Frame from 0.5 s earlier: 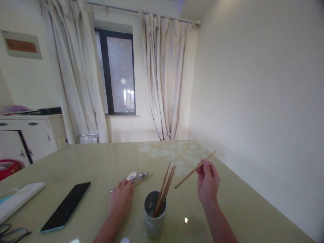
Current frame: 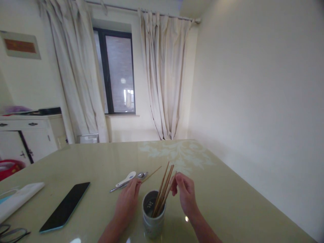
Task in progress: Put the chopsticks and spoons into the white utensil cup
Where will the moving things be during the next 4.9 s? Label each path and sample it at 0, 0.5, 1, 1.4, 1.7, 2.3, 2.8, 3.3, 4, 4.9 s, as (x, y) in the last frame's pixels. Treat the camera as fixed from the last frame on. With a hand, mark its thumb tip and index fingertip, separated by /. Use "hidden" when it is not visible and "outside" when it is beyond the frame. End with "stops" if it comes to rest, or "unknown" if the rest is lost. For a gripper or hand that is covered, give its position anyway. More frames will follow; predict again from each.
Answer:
white utensil cup: (154, 214) (154, 214) (154, 214) (154, 214) (154, 214) (154, 214) (154, 214) (158, 211) (158, 208) (158, 208)
large metal spoon: (137, 178) (137, 178) (137, 178) (139, 184) (143, 179) (150, 184) (158, 182) (175, 179) (162, 186) (166, 184)
slim metal spoon: hidden hidden hidden hidden (126, 182) (126, 182) (126, 182) (126, 182) (126, 182) (140, 187)
wooden chopstick: (142, 181) (160, 179) (193, 174) (168, 193) hidden hidden hidden hidden hidden hidden
bunch of wooden chopsticks: hidden hidden hidden hidden (159, 190) (157, 183) stops
left hand: (138, 184)/(142, 185) (145, 186)/(149, 185) (131, 187)/(135, 183) (136, 186)/(138, 188) (142, 182)/(144, 184) (150, 186)/(150, 187) (145, 182)/(148, 183) (163, 230)/(164, 192) (140, 195)/(144, 183) (139, 187)/(141, 190)
right hand: (175, 173)/(171, 186) (166, 174)/(164, 177) (201, 162)/(196, 166) (176, 177)/(172, 191) (161, 188)/(166, 205) (162, 176)/(160, 181) (167, 172)/(164, 176) (185, 165)/(183, 172) (174, 173)/(168, 186) (159, 182)/(163, 191)

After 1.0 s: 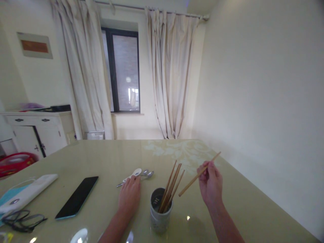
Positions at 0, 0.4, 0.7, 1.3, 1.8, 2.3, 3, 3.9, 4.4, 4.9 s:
white utensil cup: (160, 211) (160, 211) (160, 211) (160, 211) (160, 211) (164, 209) (164, 206) (164, 206) (164, 206) (169, 205)
large metal spoon: (144, 177) (146, 181) (152, 176) (159, 181) (167, 180) (184, 177) (171, 183) (175, 182) stops
slim metal spoon: hidden hidden (133, 179) (133, 179) (133, 179) (133, 179) (133, 179) (146, 185) (178, 176) (191, 177)
wooden chopstick: (199, 174) (175, 191) hidden hidden hidden hidden hidden hidden hidden hidden
bunch of wooden chopsticks: hidden hidden (170, 187) (168, 180) stops
left hand: (137, 184)/(140, 180) (142, 183)/(143, 185) (148, 180)/(149, 182) (155, 184)/(155, 185) (151, 180)/(154, 180) (170, 226)/(169, 190) (146, 192)/(149, 181) (144, 184)/(146, 187) (150, 183)/(155, 180) (171, 215)/(169, 189)
right hand: (208, 162)/(202, 167) (182, 176)/(178, 190) (167, 186)/(172, 203) (168, 174)/(165, 180) (172, 171)/(169, 175) (191, 165)/(188, 171) (179, 172)/(173, 185) (164, 180)/(168, 189) (186, 164)/(184, 165) (205, 165)/(205, 166)

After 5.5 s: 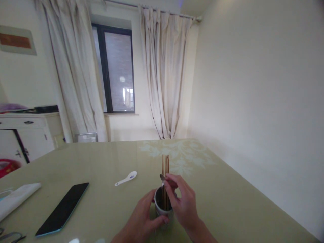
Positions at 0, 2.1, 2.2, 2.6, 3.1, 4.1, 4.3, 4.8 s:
white utensil cup: (164, 207) (166, 210) (166, 210) (166, 210) (166, 210) (159, 200) (154, 194) (163, 183)
white ceramic spoon: (127, 178) (128, 178) (129, 178) (143, 183) (156, 186) (187, 165) stops
left hand: (169, 219)/(166, 192) (125, 188)/(128, 181) (125, 187)/(127, 184) (140, 186)/(141, 187) (154, 188)/(154, 188) (162, 211)/(161, 187) (158, 203)/(155, 182) (154, 207)/(152, 182)

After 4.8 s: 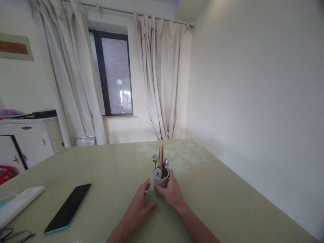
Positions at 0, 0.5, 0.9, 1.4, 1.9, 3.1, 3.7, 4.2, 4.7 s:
white utensil cup: (161, 181) (186, 172) (187, 171) (187, 171) (187, 171) hidden (163, 212) (163, 212) hidden
bunch of wooden chopsticks: (161, 161) (161, 161) (161, 161) (161, 161) (161, 161) (161, 161) (167, 186) (171, 183) (180, 177)
left hand: (153, 204)/(151, 180) (150, 201)/(149, 182) (157, 206)/(163, 194) (161, 209)/(165, 201) (146, 192)/(152, 185) unknown
right hand: (156, 184)/(162, 171) (180, 167)/(190, 163) (158, 187)/(160, 170) (139, 212)/(140, 193) (182, 164)/(199, 162) (178, 169)/(165, 167) (165, 173)/(165, 179) (171, 170)/(168, 175) (189, 161)/(184, 164)

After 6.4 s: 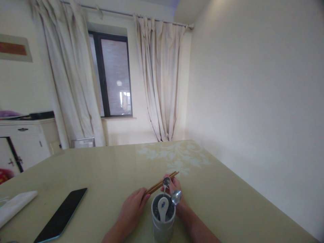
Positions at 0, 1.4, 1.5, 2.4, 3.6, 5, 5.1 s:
slim metal spoon: (166, 189) (166, 189) (166, 189) (165, 188) (169, 173) (152, 180) (152, 180)
bunch of wooden chopsticks: (157, 187) (149, 191) (149, 192) (147, 189) stops
left hand: (148, 194)/(150, 198) (138, 197)/(143, 194) (140, 199)/(142, 198) (137, 195)/(140, 188) (139, 197)/(140, 188) (141, 195)/(143, 187) (140, 194)/(141, 186)

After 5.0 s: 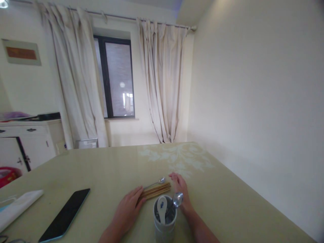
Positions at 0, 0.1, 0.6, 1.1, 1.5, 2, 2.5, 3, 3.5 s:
large metal spoon: (175, 204) (175, 204) (172, 203) (182, 195) (178, 178) (165, 173) (159, 177) (154, 178) (154, 181)
left hand: (142, 198)/(144, 189) (141, 197)/(143, 189) (141, 196)/(143, 189) (141, 198)/(143, 189) (144, 198)/(148, 189) stops
right hand: (173, 172)/(168, 177) (183, 170)/(172, 179) (170, 182)/(177, 196) (195, 168)/(194, 176) (192, 168)/(192, 170) (174, 173)/(175, 173) (172, 167)/(171, 171) (162, 168)/(161, 173) (164, 167)/(163, 173)

